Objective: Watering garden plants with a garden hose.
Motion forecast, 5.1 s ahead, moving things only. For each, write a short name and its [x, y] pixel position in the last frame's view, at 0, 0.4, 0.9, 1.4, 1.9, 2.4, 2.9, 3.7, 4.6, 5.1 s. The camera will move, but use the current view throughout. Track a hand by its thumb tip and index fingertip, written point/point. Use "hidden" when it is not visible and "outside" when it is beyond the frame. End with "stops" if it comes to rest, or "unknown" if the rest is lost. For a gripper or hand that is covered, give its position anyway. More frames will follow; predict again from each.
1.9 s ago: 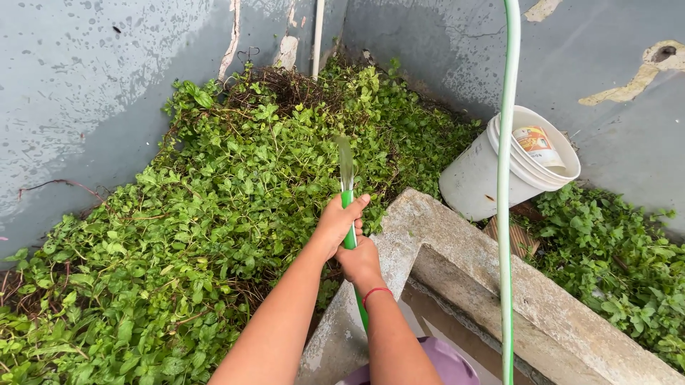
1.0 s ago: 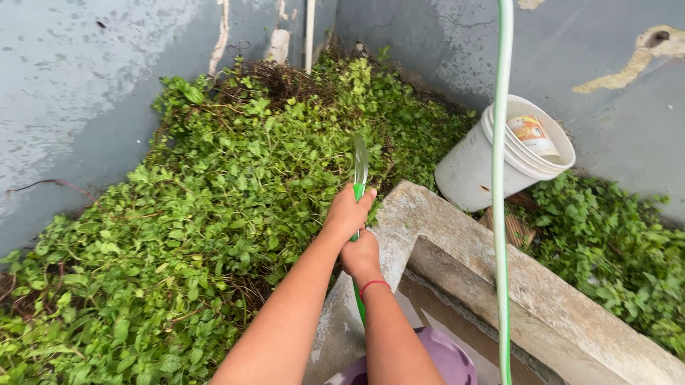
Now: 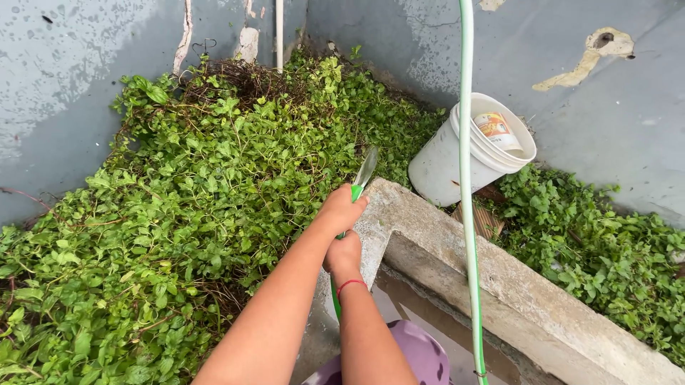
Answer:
green and white garden hose: [341, 234] [340, 236] [336, 236] [331, 236] [326, 239] [322, 244] [311, 250] [295, 271] stops
left hand: [366, 198]/[353, 196] [360, 194]/[348, 196] [351, 192]/[340, 197] [345, 190]/[336, 196] [334, 190]/[327, 199] [325, 194]/[319, 204] [303, 202]/[300, 214] [268, 233]/[272, 242] stops
right hand: [320, 228]/[331, 233] [317, 231]/[328, 233] [314, 234]/[326, 235] [311, 235]/[325, 232] [308, 239]/[318, 243] [305, 246]/[314, 250] [297, 260]/[305, 261] [293, 286]/[293, 283] [292, 286]/[291, 280] [291, 293]/[293, 291]

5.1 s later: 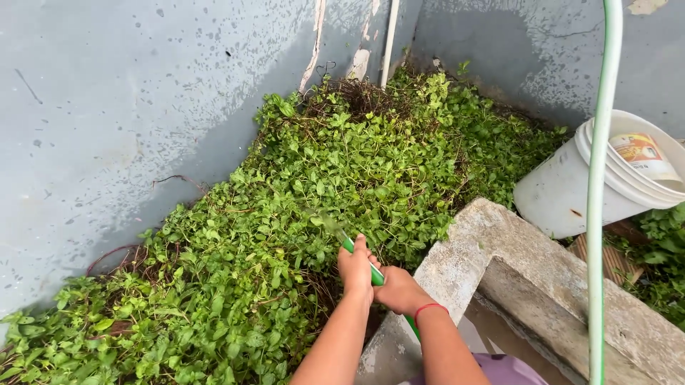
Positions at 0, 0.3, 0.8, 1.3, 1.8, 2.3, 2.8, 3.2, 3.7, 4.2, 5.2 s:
green and white garden hose: [376, 276] [376, 275] [377, 276] [375, 276] [370, 277] [371, 278] [403, 254] [439, 236] [464, 228] [451, 226] [443, 231]
left hand: [360, 236]/[361, 245] [363, 235]/[365, 245] [366, 235]/[369, 246] [364, 236]/[366, 246] [359, 235]/[359, 249] [360, 234]/[363, 249] [413, 213]/[409, 226] [472, 193]/[453, 208] [505, 178]/[478, 190] [477, 176]/[456, 192] [462, 173]/[449, 190]
right hand: [373, 293]/[374, 291] [370, 293]/[376, 293] [369, 293]/[378, 294] [369, 293]/[378, 296] [367, 297]/[378, 300] [369, 298]/[380, 303] [390, 259]/[400, 263] [423, 228]/[429, 227] [459, 223]/[449, 228] [443, 224]/[436, 231] [424, 231]/[429, 238]

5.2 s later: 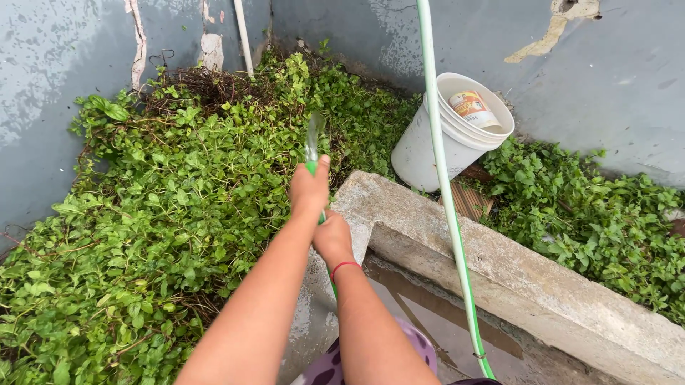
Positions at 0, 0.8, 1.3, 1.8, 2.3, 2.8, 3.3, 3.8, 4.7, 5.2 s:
green and white garden hose: [321, 217] [313, 222] [302, 226] [304, 226] [305, 228] [310, 226] [314, 224] [312, 224] [310, 226] [310, 229]
left hand: [326, 157]/[319, 176] [311, 168]/[307, 177] [292, 158]/[289, 172] [298, 161]/[299, 177] [301, 161]/[301, 175] [301, 146]/[307, 176] [313, 144]/[317, 178] [309, 146]/[313, 179] [303, 151]/[310, 182] [305, 153]/[311, 185]
right hand: [303, 222]/[311, 227] [304, 232]/[310, 241] [295, 247]/[304, 255] [299, 244]/[305, 253] [295, 239]/[300, 248] [297, 231]/[301, 242] stops

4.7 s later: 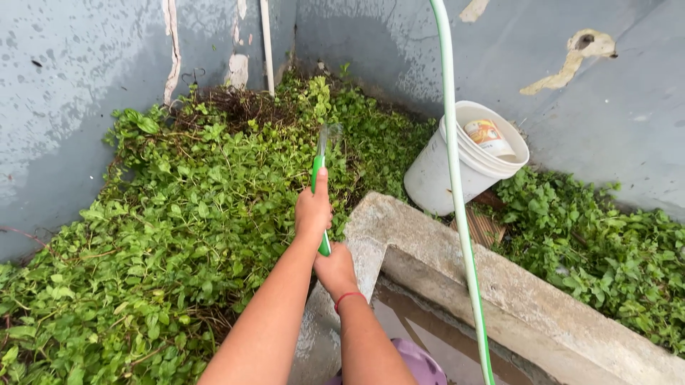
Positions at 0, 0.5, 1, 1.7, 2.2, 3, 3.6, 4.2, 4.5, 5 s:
green and white garden hose: [324, 245] [324, 247] [324, 248] [309, 240] [310, 246] [309, 246] [311, 248] [315, 251] stops
left hand: [321, 170]/[327, 201] [323, 172]/[327, 204] [308, 175]/[309, 183] [285, 180]/[275, 168] [292, 182]/[274, 173] [305, 181]/[289, 171] [308, 182]/[296, 167] [319, 191]/[321, 175] [322, 197]/[329, 180] [344, 206]/[352, 192]
right hand: [311, 248]/[316, 258] [310, 248]/[315, 260] [308, 250]/[315, 264] [303, 253]/[308, 264] [304, 257]/[310, 267] [304, 259]/[310, 270] [302, 257]/[306, 269] [301, 257]/[306, 270] [299, 258]/[302, 271] [292, 262]/[302, 270]

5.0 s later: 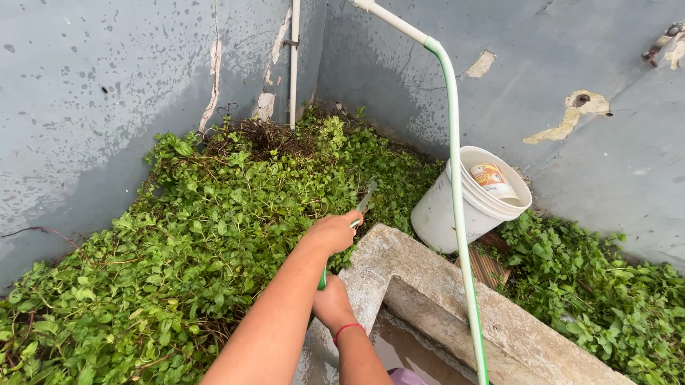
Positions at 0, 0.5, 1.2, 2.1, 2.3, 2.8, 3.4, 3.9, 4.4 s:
left hand: [352, 234]/[360, 222] [331, 255]/[349, 245] [350, 233]/[352, 219] [333, 207]/[327, 201] [334, 208]/[330, 202] [339, 212]/[336, 207] [342, 217]/[341, 212] [348, 219]/[346, 216] [350, 223]/[349, 218]

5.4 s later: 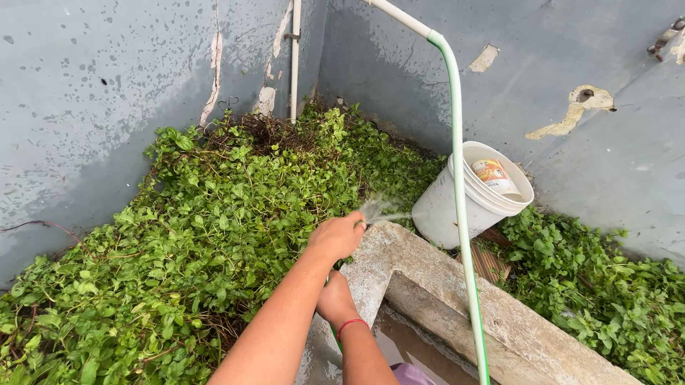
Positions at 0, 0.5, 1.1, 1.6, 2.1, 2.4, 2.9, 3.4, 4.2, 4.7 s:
green and white garden hose: [326, 280] [321, 280] [314, 276] [310, 272] [311, 274] stops
left hand: [362, 226]/[361, 224] [331, 211]/[326, 209] [316, 209]/[310, 203] [308, 205]/[304, 199] [308, 207]/[303, 201] [306, 210]/[301, 205] [302, 214]/[296, 209] stops
right hand: [302, 281]/[321, 276] [302, 285]/[308, 290] [300, 283]/[305, 289] [294, 277]/[302, 291] [297, 280]/[301, 287] [295, 285]/[300, 293] stops

